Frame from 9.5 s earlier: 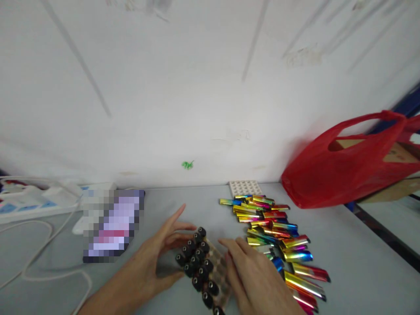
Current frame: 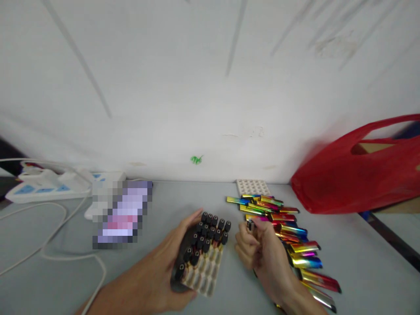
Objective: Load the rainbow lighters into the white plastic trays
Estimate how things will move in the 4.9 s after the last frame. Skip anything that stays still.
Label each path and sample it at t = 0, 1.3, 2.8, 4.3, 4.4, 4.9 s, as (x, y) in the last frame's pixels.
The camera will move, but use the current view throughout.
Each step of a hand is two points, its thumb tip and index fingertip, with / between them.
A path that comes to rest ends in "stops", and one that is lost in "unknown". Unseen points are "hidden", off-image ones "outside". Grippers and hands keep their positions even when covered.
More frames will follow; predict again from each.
white plastic tray of lighters: (203, 259) (204, 260) (211, 262) stops
gold and silver lighter: (251, 229) (222, 259) (226, 249) stops
crimson and gold lighter: hidden hidden (266, 204) (254, 223) (254, 224) (249, 232)
left hand: (190, 290)/(199, 215) (197, 298)/(197, 214) (205, 301)/(195, 212) (201, 292)/(197, 215) (202, 292)/(199, 215) (201, 296)/(198, 214)
right hand: (249, 210)/(254, 245) (221, 271)/(213, 256) (263, 205)/(262, 205) (252, 210)/(257, 239) (252, 209)/(255, 239) (247, 212)/(252, 247)

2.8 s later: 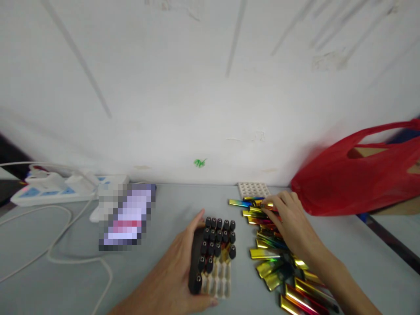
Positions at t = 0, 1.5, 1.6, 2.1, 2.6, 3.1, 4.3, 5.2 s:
crimson and gold lighter: (268, 207) (257, 224) (258, 226) (253, 233) (254, 235) (228, 248) hidden (226, 253)
left hand: (209, 303)/(199, 213) (205, 294)/(202, 216) (207, 294)/(203, 216) (205, 298)/(202, 215) (207, 300)/(205, 216) (210, 305)/(205, 217) (215, 296)/(206, 214) (211, 303)/(205, 216)
right hand: (266, 207)/(264, 207) (256, 211)/(261, 239) (256, 211)/(259, 240) (252, 213)/(257, 248) (256, 230)/(243, 240) (226, 253)/(222, 243) unknown

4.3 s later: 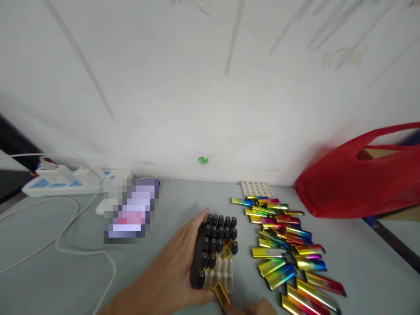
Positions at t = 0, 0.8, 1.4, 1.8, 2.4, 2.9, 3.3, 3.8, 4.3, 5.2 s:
white plastic tray of lighters: (218, 260) (218, 259) (218, 259) (219, 259) (220, 256) (221, 255) stops
crimson and gold lighter: hidden (228, 251) (230, 241) stops
blue and gold lighter: (242, 202) (242, 202) (240, 201) (239, 199) (263, 209) (264, 218) (262, 222) (240, 249) (226, 259) (223, 254)
left hand: (216, 293)/(210, 212) (213, 299)/(208, 213) (210, 296)/(208, 211) (203, 292)/(208, 214) (204, 288)/(205, 213) (207, 290)/(204, 212) (207, 288)/(203, 210) (206, 284)/(203, 212) (208, 281)/(204, 212) (205, 283)/(203, 211)

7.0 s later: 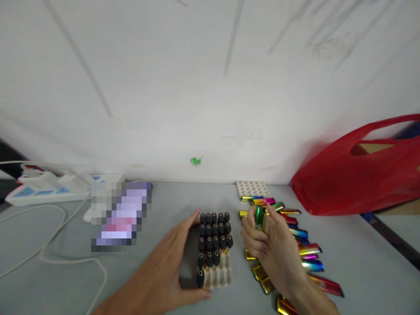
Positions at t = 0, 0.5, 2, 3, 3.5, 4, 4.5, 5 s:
green and gold lighter: (261, 219) (257, 224) (225, 258) stops
magenta and gold lighter: (264, 201) (264, 201) (264, 201) (263, 199) (264, 229) (263, 229) (265, 239) (257, 239)
right hand: (259, 204)/(254, 228) (254, 207)/(254, 236) (222, 263)/(222, 255) (254, 199)/(262, 192) (261, 213)/(257, 208) (265, 217)/(257, 244) (264, 223)/(270, 258) (261, 223)/(256, 255)

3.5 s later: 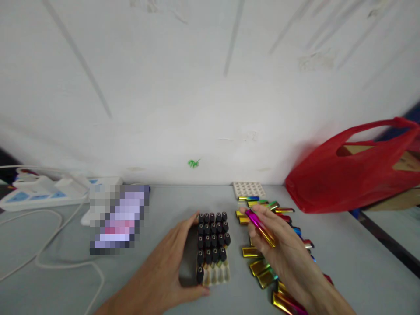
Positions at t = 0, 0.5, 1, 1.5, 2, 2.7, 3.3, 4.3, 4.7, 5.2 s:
magenta and gold lighter: (260, 227) (258, 226) (260, 235) (254, 236) (252, 238) (235, 257) (229, 253) (221, 256) (223, 259) (208, 278)
left hand: (200, 286)/(197, 216) (201, 288)/(199, 217) (201, 287)/(198, 216) (201, 288)/(198, 216) (201, 290)/(197, 217) (200, 289)/(199, 217) (201, 288)/(199, 216) (192, 282)/(195, 214) (194, 283)/(195, 214) (201, 284)/(198, 215)
right hand: (257, 212)/(253, 208) (260, 215)/(253, 241) (260, 221)/(265, 255) (257, 221)/(252, 252) (257, 224)/(246, 248) (234, 261)/(227, 259) (233, 258)/(229, 253) (239, 267)/(233, 257) (229, 262)/(225, 258) (217, 283)/(208, 274)

